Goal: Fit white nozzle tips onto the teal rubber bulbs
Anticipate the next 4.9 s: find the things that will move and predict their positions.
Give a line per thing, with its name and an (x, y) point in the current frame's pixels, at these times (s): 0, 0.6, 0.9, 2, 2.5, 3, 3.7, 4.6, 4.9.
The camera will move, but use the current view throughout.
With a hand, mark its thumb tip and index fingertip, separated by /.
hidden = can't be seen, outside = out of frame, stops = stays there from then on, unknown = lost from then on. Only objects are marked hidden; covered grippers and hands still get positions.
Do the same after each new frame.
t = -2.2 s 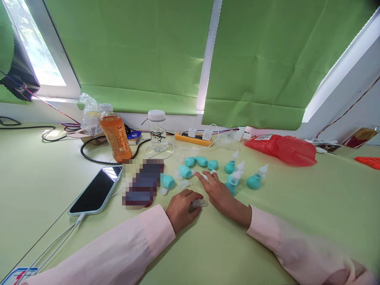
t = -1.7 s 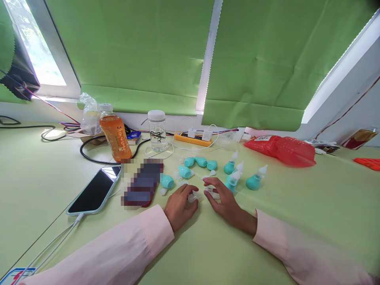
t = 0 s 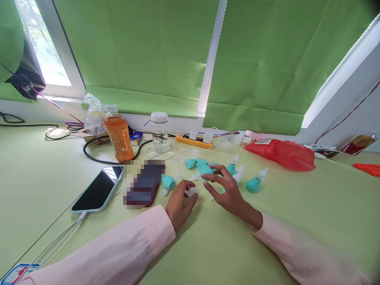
teal rubber bulb: (205, 170) (213, 198) (213, 201) (216, 206) (217, 208) (223, 204) (221, 207) (217, 211) (217, 215)
clear plastic connector: (191, 191) (197, 192) (198, 192) (201, 202) (203, 206) (212, 195) (211, 197) (210, 198) (210, 200)
left hand: (195, 195)/(196, 189) (199, 189)/(192, 182) (200, 189)/(195, 187) (207, 205)/(200, 200) (207, 210)/(205, 207) (193, 193)/(197, 186) (194, 183)/(194, 187) (205, 200)/(203, 196) (206, 204)/(202, 199)
right hand: (207, 183)/(202, 178) (214, 207)/(216, 205) (213, 210)/(212, 197) (206, 210)/(206, 200) (207, 217)/(205, 204) (213, 198)/(212, 202) (214, 200)/(212, 204) (215, 199)/(211, 207) (213, 202)/(209, 209)

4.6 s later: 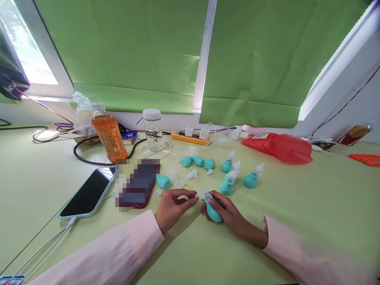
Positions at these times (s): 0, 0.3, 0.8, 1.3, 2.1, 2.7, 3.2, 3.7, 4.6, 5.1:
teal rubber bulb: (213, 210) (213, 214) (219, 207) (220, 208) (220, 208) (220, 208) (219, 215) (220, 217) (217, 216) (216, 217)
clear plastic connector: (205, 196) (205, 199) (213, 192) (213, 192) (213, 194) (203, 204) (202, 210) (203, 210) (201, 214) (201, 214)
white nozzle tip: (189, 176) (189, 176) (189, 176) (189, 176) (191, 189) (192, 200) (193, 208) (192, 208) (193, 212) (192, 213)
white nozzle tip: (199, 195) (200, 197) (211, 192) stops
left hand: (200, 200)/(198, 195) (201, 204)/(197, 198) (186, 193)/(191, 193) (183, 182)/(188, 173) (193, 181)/(196, 182) (198, 208)/(195, 195) (197, 209)/(199, 208) (194, 211)/(199, 206) (197, 214)/(201, 209) (198, 217)/(201, 213)
right hand: (210, 198)/(207, 206) (208, 201)/(205, 208) (215, 190)/(211, 198) (216, 193)/(213, 200) (215, 196)/(213, 202) (208, 211)/(204, 202) (208, 218)/(202, 206) (210, 219)/(203, 206) (202, 221)/(203, 220) (201, 221)/(202, 220)

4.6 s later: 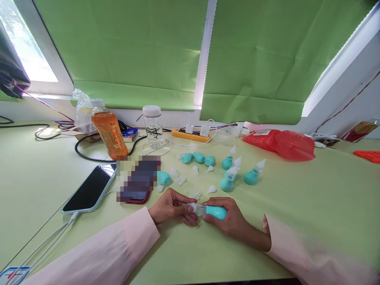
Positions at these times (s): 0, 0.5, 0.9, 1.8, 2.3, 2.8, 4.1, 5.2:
teal rubber bulb: (216, 212) (215, 213) (227, 210) (243, 183) stops
clear plastic connector: (201, 210) (200, 210) (210, 207) (249, 178) (247, 175) stops
white nozzle tip: (192, 207) (192, 209) (203, 205) (253, 175) (251, 170) stops
clear plastic connector: (197, 196) (197, 196) (197, 196) (197, 196) (197, 196) (197, 196) (190, 187) (193, 191)
left hand: (196, 210)/(200, 205) (197, 212)/(200, 208) (202, 207)/(206, 191) (154, 202)/(162, 192) (158, 207)/(167, 197) (166, 201)/(176, 199) (185, 188)/(188, 187) (187, 189)/(190, 188)
right hand: (201, 217)/(202, 215) (201, 217)/(201, 216) (215, 216)/(210, 204) (247, 185)/(253, 178) (255, 188)/(260, 180) (188, 183)/(183, 176) (190, 187)/(199, 190) (194, 183)/(195, 189)

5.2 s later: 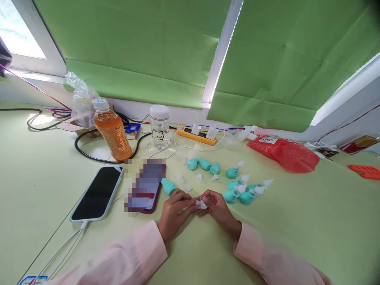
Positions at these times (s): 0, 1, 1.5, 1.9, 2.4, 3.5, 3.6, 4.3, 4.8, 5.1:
teal rubber bulb: (169, 187) (169, 187) (169, 187) (169, 187) (169, 187) (169, 187) (169, 187) (182, 187) (206, 199) (209, 201)
clear plastic connector: (201, 204) (202, 204) (200, 202) (199, 203) (199, 203) (197, 205) (191, 196) (176, 182) (189, 193) (193, 199)
left hand: (197, 206)/(199, 204) (198, 211)/(203, 200) (199, 209)/(201, 198) (200, 210)/(202, 198) (197, 207)/(198, 199) (196, 203)/(197, 201) (191, 194)/(190, 192) (180, 185)/(172, 183) (191, 197)/(193, 191) (197, 204)/(196, 196)
right hand: (202, 198)/(202, 202) (205, 195)/(206, 203) (201, 202)/(205, 202) (202, 203)/(205, 202) (201, 207)/(205, 204) (198, 212)/(199, 202) (198, 210)/(199, 193) (179, 194)/(182, 184) (208, 210)/(205, 194) (205, 210)/(204, 195)

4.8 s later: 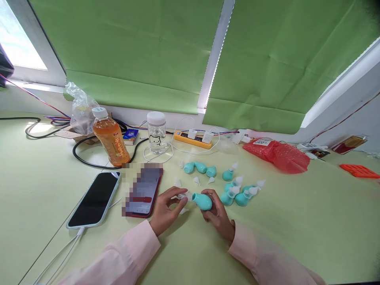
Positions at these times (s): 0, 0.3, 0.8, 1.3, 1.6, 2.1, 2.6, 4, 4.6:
teal rubber bulb: (202, 201) (205, 203) (205, 209) (205, 210) (205, 210) (205, 212) (209, 204) (204, 213) (203, 213)
clear plastic connector: (186, 196) (190, 202) (191, 209) (190, 210) (191, 210) (194, 212) (195, 200) (193, 204) (193, 204)
white nozzle tip: (184, 191) (184, 191) (184, 191) (184, 191) (184, 191) (184, 191) hidden (188, 198) (188, 198)
left hand: (187, 199)/(190, 193) (193, 207)/(193, 199) (193, 214)/(196, 207) (193, 213)/(198, 208) (192, 214)/(198, 208) (190, 214)/(197, 209) (186, 207)/(192, 195) (187, 195)/(188, 199) (189, 197)/(194, 198)
right hand: (205, 213)/(202, 197) (201, 212)/(201, 198) (200, 212)/(200, 205) (197, 213)/(200, 206) (195, 217)/(199, 209) (195, 222)/(198, 212) (198, 208)/(204, 202) (196, 213)/(197, 210) (195, 213)/(196, 213)

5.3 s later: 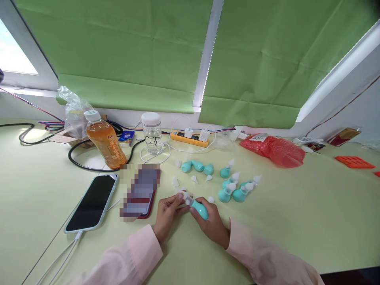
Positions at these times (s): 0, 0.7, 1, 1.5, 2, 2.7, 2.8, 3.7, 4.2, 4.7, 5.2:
teal rubber bulb: (200, 210) (191, 195) (167, 165) stops
clear plastic connector: (190, 201) (184, 185) (167, 161) stops
white nozzle tip: (185, 196) (179, 178) (167, 156) stops
clear plastic connector: (175, 182) (175, 182) (175, 182) (175, 182) (174, 183) (173, 184) (173, 184) (184, 200) stops
left hand: (184, 195)/(191, 197) (184, 184)/(183, 176) (169, 160)/(169, 155) (167, 162)/(168, 158) (183, 191)/(186, 184) (176, 185)/(174, 181) (175, 187)/(174, 182) (183, 204)/(184, 199) stops
right hand: (192, 210)/(193, 209) (190, 215)/(192, 197) (189, 217)/(190, 206) (191, 217)/(191, 217) (197, 207)/(194, 204) (182, 215)/(178, 200) (180, 213)/(175, 202) (191, 201)/(187, 200) (189, 203)/(185, 201) stops

